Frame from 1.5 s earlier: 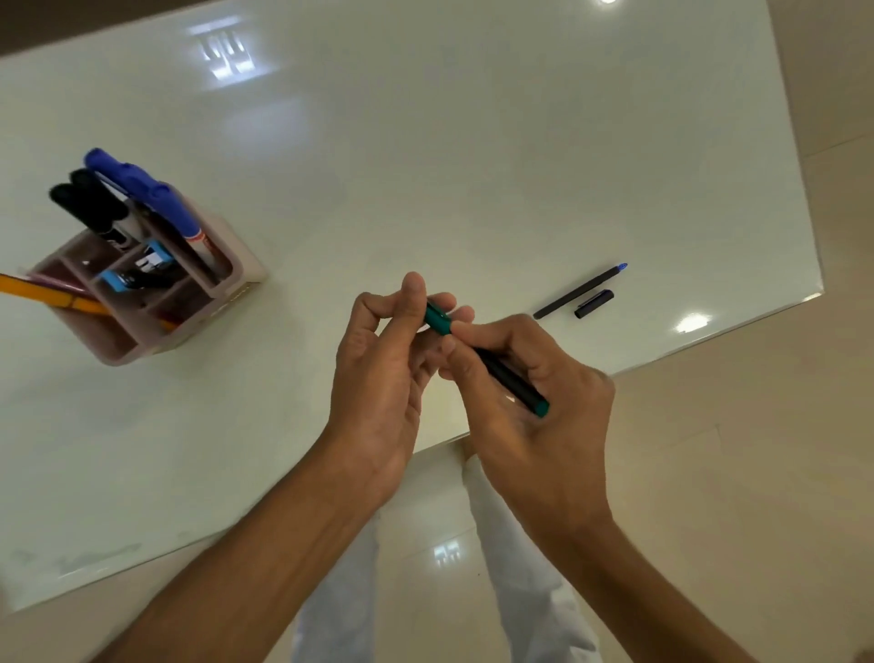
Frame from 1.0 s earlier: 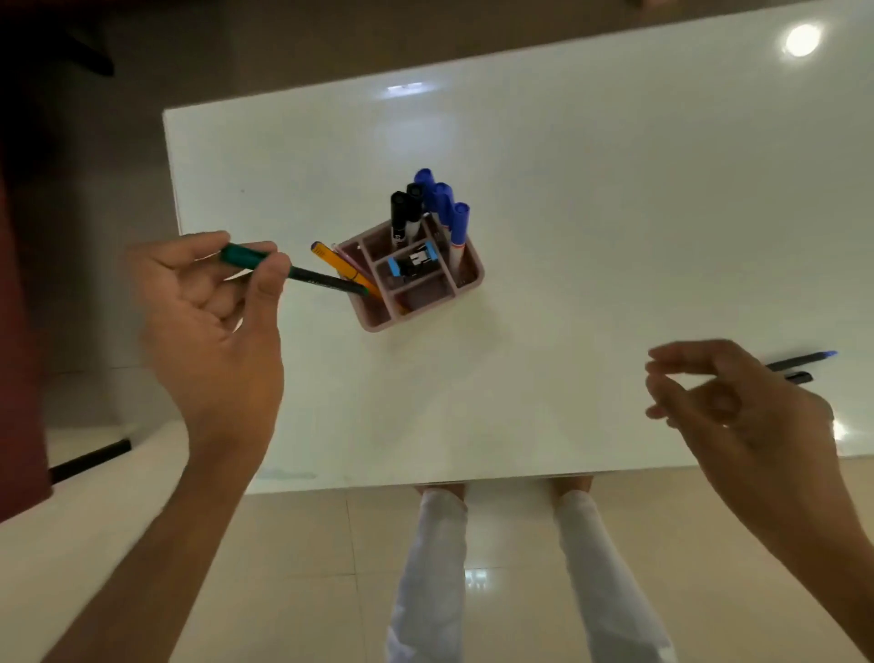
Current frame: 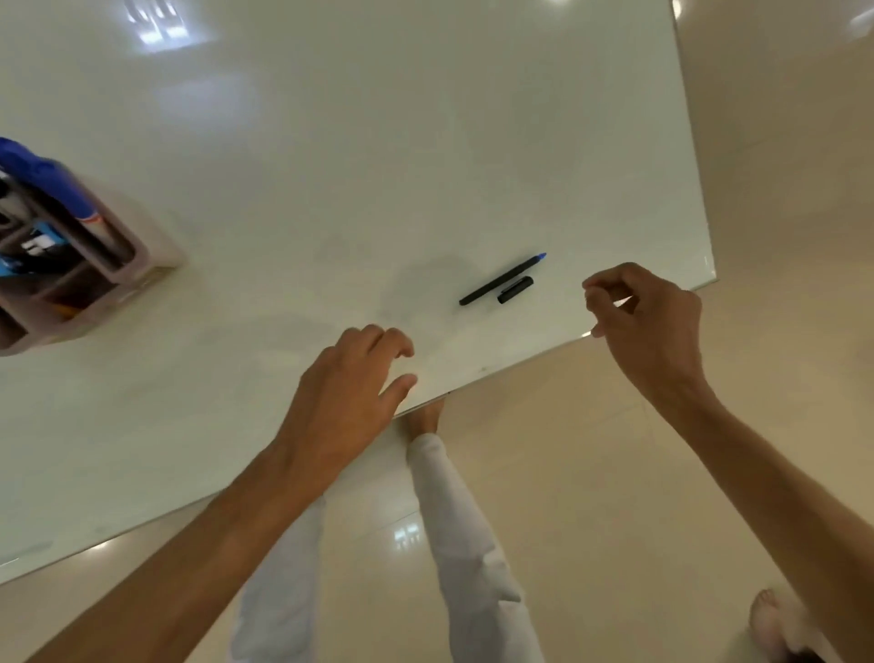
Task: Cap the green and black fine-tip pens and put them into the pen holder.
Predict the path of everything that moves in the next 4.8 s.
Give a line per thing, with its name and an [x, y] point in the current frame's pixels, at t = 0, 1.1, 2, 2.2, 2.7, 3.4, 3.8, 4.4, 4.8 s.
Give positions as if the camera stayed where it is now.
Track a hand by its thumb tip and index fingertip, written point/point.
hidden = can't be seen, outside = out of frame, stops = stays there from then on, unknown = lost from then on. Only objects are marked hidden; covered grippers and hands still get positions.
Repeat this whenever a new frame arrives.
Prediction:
green fine-tip pen: outside outside outside outside outside outside outside [106, 357] [300, 372]
black fine-tip pen: [503, 279] [711, 341] [515, 336] [445, 339] outside outside outside [106, 407] [300, 417]
black pen cap: [515, 290] [530, 277] [435, 303] [354, 316] outside outside outside hidden hidden
mauve pen holder: [61, 267] [61, 267] [61, 267] [61, 267] [61, 267] [61, 267] [100, 256] [213, 332] [369, 349]
left hand: [424, 366]/[411, 342] [532, 283]/[523, 269] [403, 285]/[404, 277] [313, 308]/[327, 301] outside outside outside [100, 429]/outside [298, 431]/[240, 373]
right hand: [603, 298]/[589, 294] [698, 321]/[660, 325] [469, 331]/[471, 319] [371, 339]/[375, 336] [120, 367]/[129, 354] [103, 246]/[141, 228] [167, 263]/[181, 276] [278, 359]/[288, 362] [427, 376]/[424, 386]

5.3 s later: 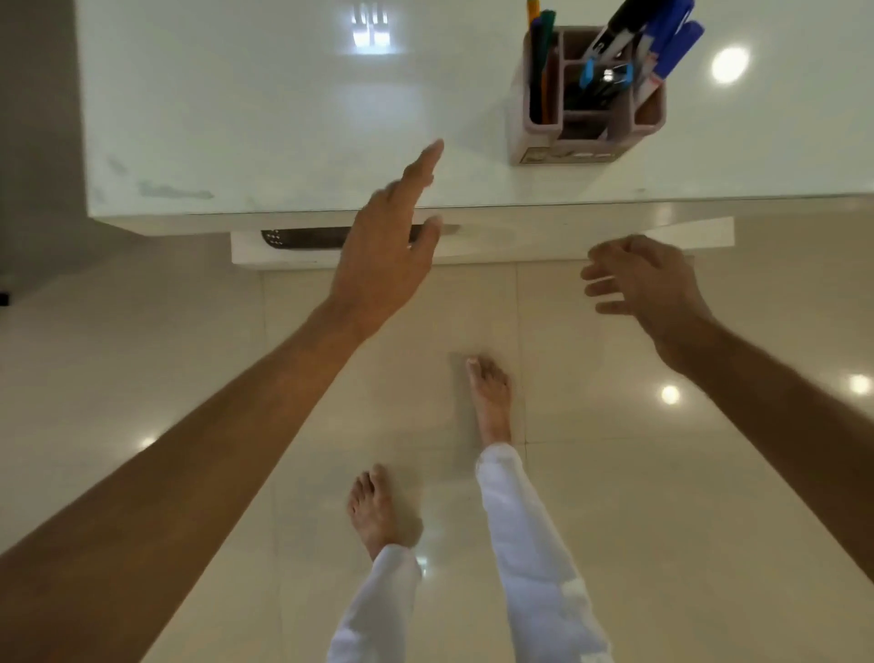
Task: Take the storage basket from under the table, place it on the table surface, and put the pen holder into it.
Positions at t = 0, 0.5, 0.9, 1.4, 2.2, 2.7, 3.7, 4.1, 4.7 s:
green fine-tip pen: [542, 48] [542, 48] [542, 48] [542, 48] [542, 48] [542, 48] [542, 48] outside [213, 82]
black fine-tip pen: [537, 75] [537, 75] [537, 75] [537, 75] [537, 75] [537, 75] [537, 75] outside [249, 113]
mauve pen holder: [590, 96] [590, 96] [590, 96] [590, 96] [590, 96] [590, 96] [586, 98] outside [253, 49]
gray perforated storage basket: [321, 238] [321, 238] [321, 238] [337, 244] [309, 382] [243, 103] [342, 94] [352, 95] [372, 105]
left hand: [437, 220]/[431, 146] [304, 305]/[289, 287] [225, 209]/[234, 185] [232, 238]/[241, 233] [145, 370]/[157, 384] [16, 24]/[44, 48] outside/[171, 8] outside/[162, 10] outside/[163, 14]
right hand: [594, 256]/[586, 260] [465, 263]/[450, 257] [462, 164]/[459, 154] [436, 217]/[425, 220] [468, 312]/[441, 312] [455, 95]/[437, 79] [634, 106]/[618, 97] outside outside

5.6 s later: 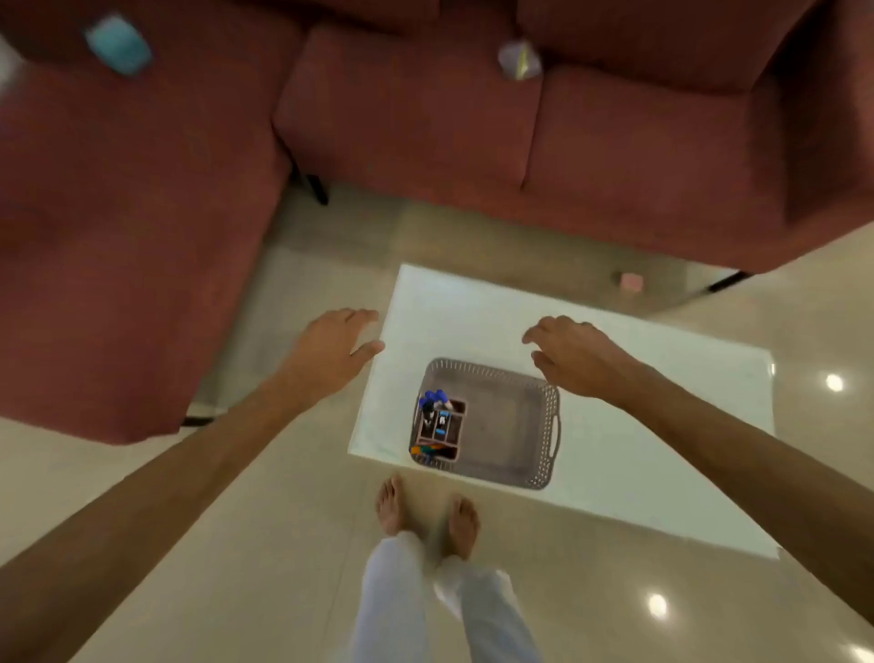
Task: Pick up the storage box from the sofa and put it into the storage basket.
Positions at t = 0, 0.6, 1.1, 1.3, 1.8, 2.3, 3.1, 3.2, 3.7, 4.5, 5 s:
teal box with white lid: [119, 45] [119, 45] [119, 45] [119, 45] [119, 45] [119, 45] [188, 48] [219, 68] [328, 243] [485, 441] [472, 443]
left hand: [379, 344]/[374, 313] [136, 284]/[132, 206] outside outside outside [58, 6]/[49, 3] [172, 62]/[190, 42] [197, 77]/[220, 54] [319, 237]/[350, 230] [464, 359]/[462, 357] [466, 362]/[460, 359]
right hand: [539, 349]/[527, 332] [443, 295]/[443, 258] [148, 269]/[167, 229] [88, 233]/[117, 173] [82, 46]/[117, 14] outside [267, 57]/[269, 72] [287, 70]/[284, 84] [355, 239]/[350, 254] [498, 444]/[510, 431] [482, 454]/[502, 439]

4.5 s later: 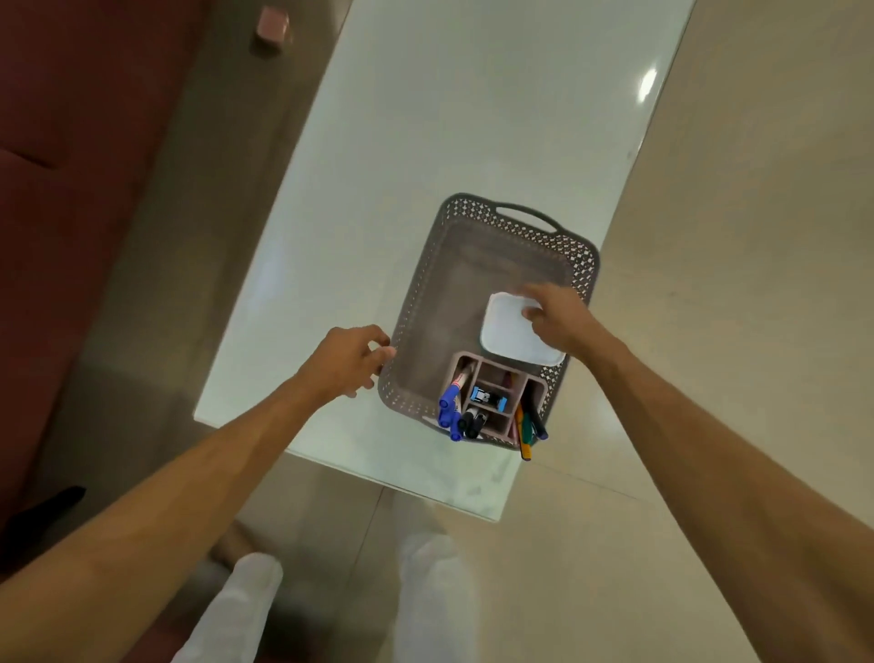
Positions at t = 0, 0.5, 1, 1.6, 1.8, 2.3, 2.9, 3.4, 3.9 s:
teal box with white lid: [522, 329] [521, 349] stops
blue-gray square box: outside outside outside outside outside outside [356, 254] [495, 266] [530, 278]
left hand: [391, 348]/[385, 346] [396, 343]/[388, 350] [195, 306]/[197, 320] outside outside outside [315, 223]/[326, 182] [497, 255]/[480, 224] [500, 263]/[506, 257]
right hand: [532, 312]/[511, 287] [544, 341]/[521, 303] [433, 284]/[427, 279] [65, 130]/[58, 141] [35, 134]/[25, 143] [41, 113]/[57, 142] [365, 234]/[383, 239] [592, 399]/[595, 379] [573, 378]/[566, 346]

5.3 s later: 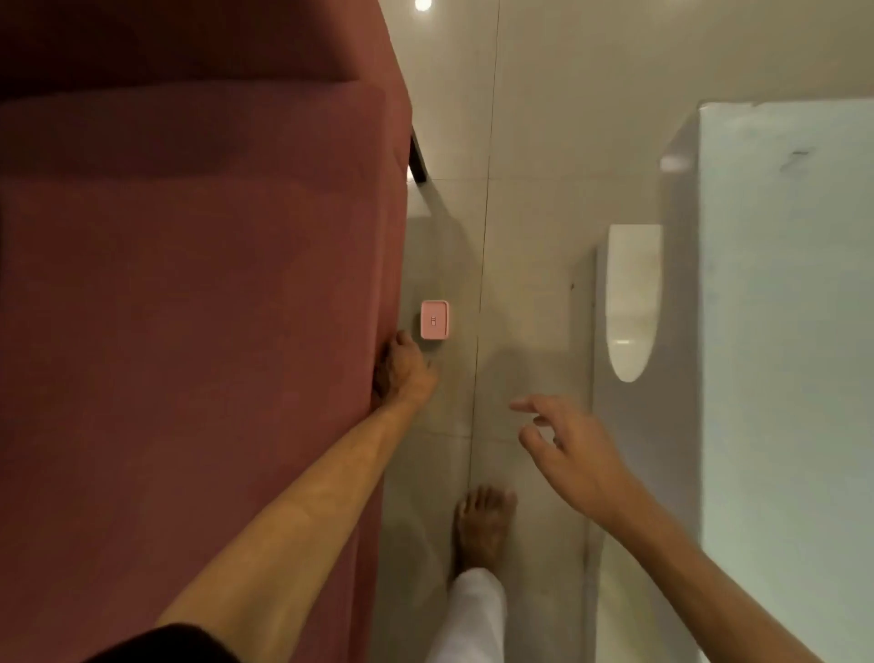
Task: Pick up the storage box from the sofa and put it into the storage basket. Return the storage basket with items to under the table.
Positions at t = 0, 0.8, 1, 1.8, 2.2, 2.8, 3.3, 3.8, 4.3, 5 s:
small pink box: [434, 320] [461, 324] [545, 351] outside outside outside outside outside outside outside
left hand: [442, 356]/[410, 343] [466, 336]/[442, 333] [540, 384]/[519, 364] outside outside outside outside outside outside outside
right hand: [520, 427]/[507, 402] [571, 464]/[555, 447] [690, 558]/[666, 536] outside outside outside outside outside outside outside

